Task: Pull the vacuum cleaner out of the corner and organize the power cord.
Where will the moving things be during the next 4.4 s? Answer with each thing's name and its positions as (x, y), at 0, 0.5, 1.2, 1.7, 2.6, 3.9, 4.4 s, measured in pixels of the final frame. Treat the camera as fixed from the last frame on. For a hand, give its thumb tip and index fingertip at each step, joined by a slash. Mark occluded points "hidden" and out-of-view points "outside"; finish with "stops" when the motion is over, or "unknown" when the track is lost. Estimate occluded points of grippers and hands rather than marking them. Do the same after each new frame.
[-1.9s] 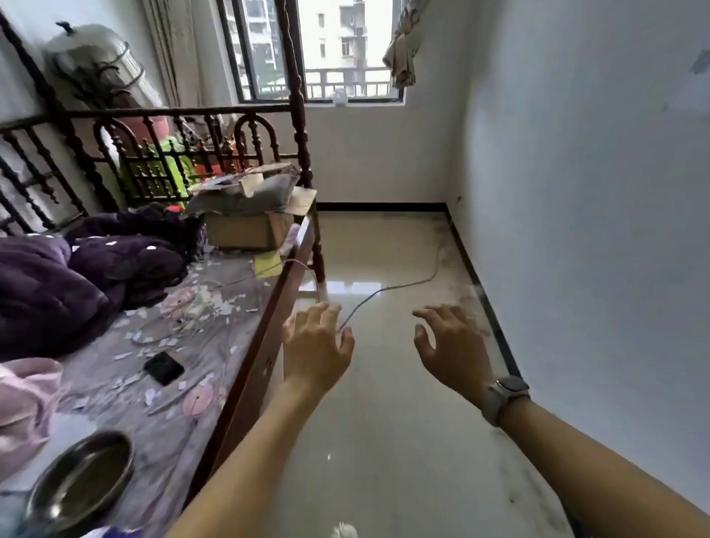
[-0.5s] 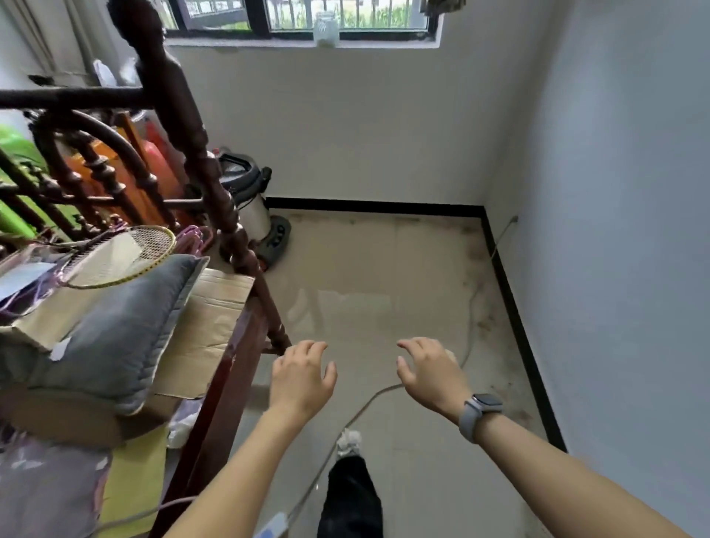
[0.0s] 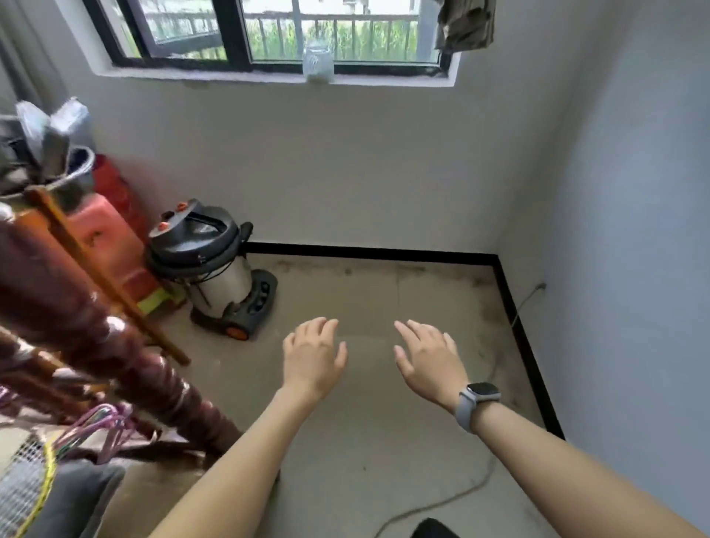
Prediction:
grey canister vacuum cleaner: (211, 270) (211, 270) (211, 270) (211, 266) (232, 274) (335, 362) (358, 365)
left hand: (342, 338)/(332, 313) (317, 216)/(309, 209) (202, 198)/(192, 197) (202, 234)/(186, 235) (248, 251)/(231, 256) (330, 326)/(333, 351) (372, 323)/(383, 343)
right hand: (396, 343)/(396, 316) (357, 212)/(354, 202) (234, 184)/(228, 180) (203, 212)/(198, 203) (229, 231)/(218, 220) (347, 304)/(321, 303) (366, 292)/(350, 307)

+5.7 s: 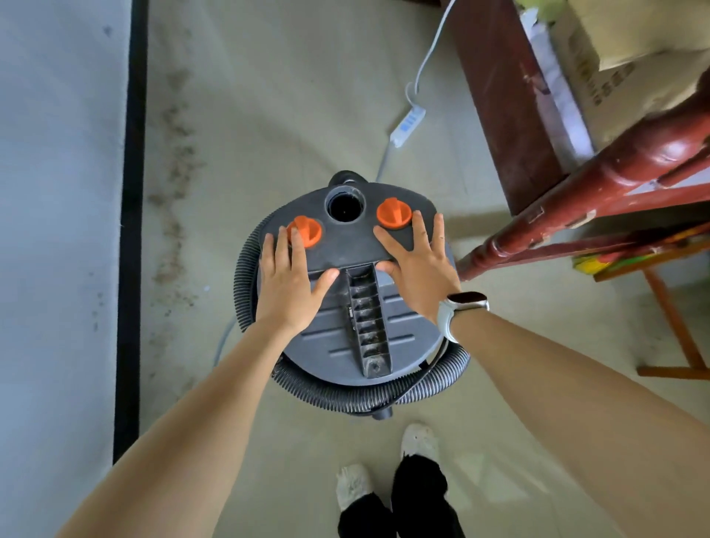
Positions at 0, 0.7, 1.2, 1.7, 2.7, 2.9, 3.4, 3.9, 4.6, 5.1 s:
grey canister vacuum cleaner: (353, 286) (323, 177) (304, 132) stops
black power cord with plug: (419, 379) (419, 379) (419, 379) (377, 244) (315, 42) (314, 36) (293, 132) outside outside outside
left hand: (331, 267)/(287, 225) (292, 125)/(256, 90) (263, 66)/(233, 31) (248, 133)/(218, 123) outside outside (186, 83)/(197, 95) outside outside outside
right hand: (378, 259)/(378, 222) (337, 110)/(337, 77) (307, 55)/(311, 28) (321, 133)/(316, 105) outside outside/(370, 5) (333, 116)/(325, 135) outside outside outside

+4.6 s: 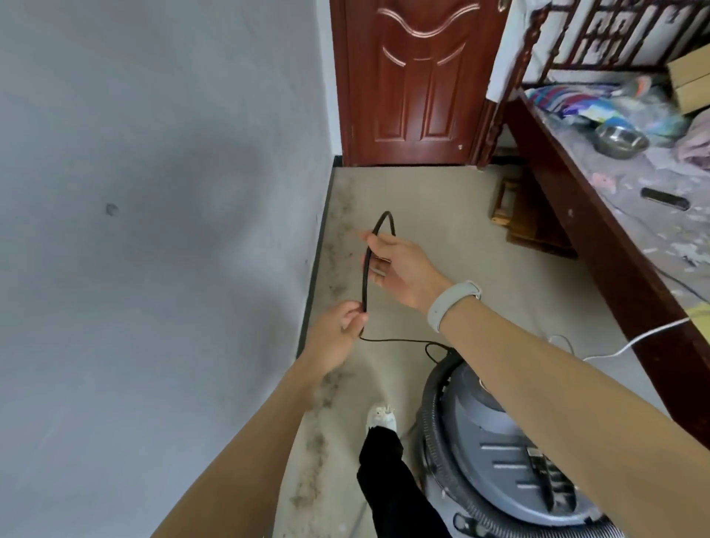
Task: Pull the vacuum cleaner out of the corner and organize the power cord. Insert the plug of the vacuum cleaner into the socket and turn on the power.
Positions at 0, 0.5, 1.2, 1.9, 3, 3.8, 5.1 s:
black power cord with plug: (368, 255) (438, 163) (531, 143) (578, 232) (506, 321) (511, 372) (517, 370)
left hand: (365, 312)/(364, 305) (409, 173)/(408, 178) (524, 126)/(539, 114) (592, 195)/(585, 191) (524, 304)/(525, 310) (532, 354)/(536, 363) (527, 349)/(532, 356)
right hand: (366, 239)/(358, 236) (475, 154)/(473, 150) (541, 136)/(531, 133) (589, 215)/(586, 223) (507, 305)/(510, 315) (521, 353)/(519, 358) (529, 354)/(528, 360)

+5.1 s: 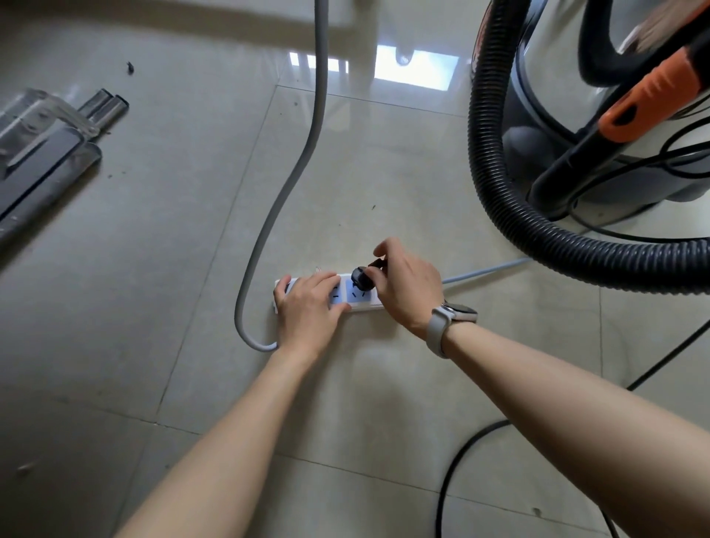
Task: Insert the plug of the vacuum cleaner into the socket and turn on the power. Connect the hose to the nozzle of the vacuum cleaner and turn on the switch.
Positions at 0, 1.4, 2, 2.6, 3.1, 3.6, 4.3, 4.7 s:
black power cord with plug: (372, 272) (393, 248) (415, 205) (415, 199) (428, 200) (438, 207) (447, 211) hidden
left hand: (341, 300)/(337, 279) (354, 286)/(357, 281) (355, 268)/(347, 260) (355, 264)/(344, 263) (363, 273)/(352, 268) (359, 280)/(344, 277) (366, 283)/(347, 262) (690, 280)/(626, 186)
right hand: (370, 260)/(377, 249) (409, 269)/(410, 241) (400, 333)/(385, 284) (400, 331)/(385, 283) (408, 324)/(385, 281) (411, 330)/(385, 283) (446, 338)/(427, 290) outside

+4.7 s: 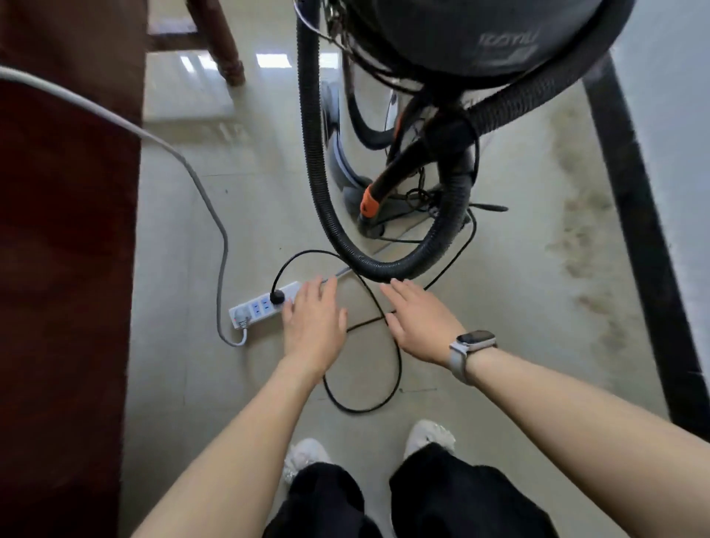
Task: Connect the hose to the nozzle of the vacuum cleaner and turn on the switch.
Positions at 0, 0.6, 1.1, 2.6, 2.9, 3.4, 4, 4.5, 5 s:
black power cord with plug: (322, 252) (322, 252) (322, 252) (322, 252) (322, 252) (433, 202) (414, 100) (421, 47) (408, 95)
black ribbed vacuum hose: (361, 257) (361, 257) (536, 126) (634, 36) (616, 48) (619, 58) outside outside outside
left hand: (341, 301)/(330, 271) (442, 128)/(434, 106) (440, 161)/(446, 142) (555, 92)/(535, 61) (567, 89)/(546, 51) (441, 98)/(423, 113) outside outside outside
right hand: (385, 311)/(382, 278) (554, 111)/(542, 97) (537, 84)/(512, 112) outside (635, 27)/outside (623, 97)/(619, 60) outside outside outside

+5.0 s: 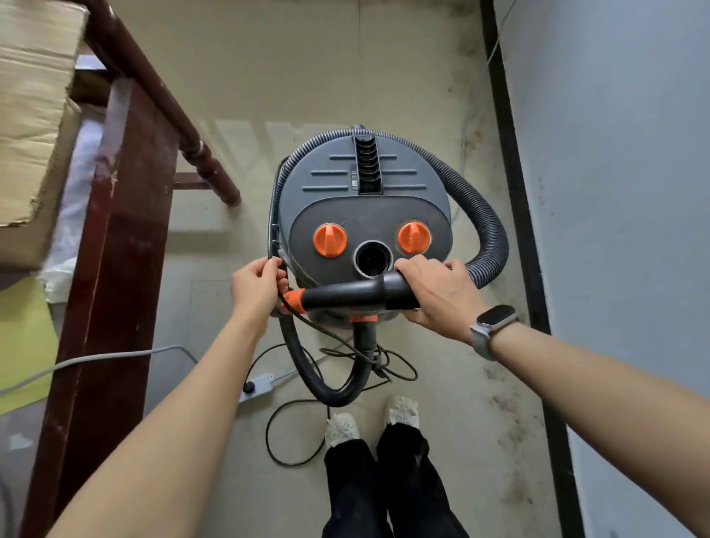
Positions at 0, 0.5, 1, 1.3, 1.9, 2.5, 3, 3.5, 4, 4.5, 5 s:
black power cord with plug: (316, 327) (325, 284) (306, 275) (320, 270) (300, 328) (306, 279) (320, 280) (326, 298) (366, 309) (375, 298) (390, 285)
black ribbed vacuum hose: (486, 222) (538, 116) (528, 14) (496, 16) (499, 94) (441, 178) (429, 181) (428, 193) (436, 213) (433, 212) (390, 202)
left hand: (272, 262)/(285, 263) (310, 208)/(314, 209) (271, 191)/(276, 191) (298, 188)/(301, 193) (292, 285)/(292, 287) (292, 320)/(313, 273) (313, 294)/(324, 266) (311, 305)/(325, 277) (357, 311)/(364, 299) (368, 300)/(382, 288) (385, 273)/(388, 258)
right hand: (399, 303)/(397, 264) (493, 262)/(454, 235) (542, 154)/(507, 170) (490, 191)/(450, 188) (420, 254)/(405, 223) (337, 309)/(336, 278) (362, 326)/(362, 313) (341, 340)/(339, 319) (376, 332)/(367, 335) (415, 289)/(425, 285) (397, 302)/(403, 302)

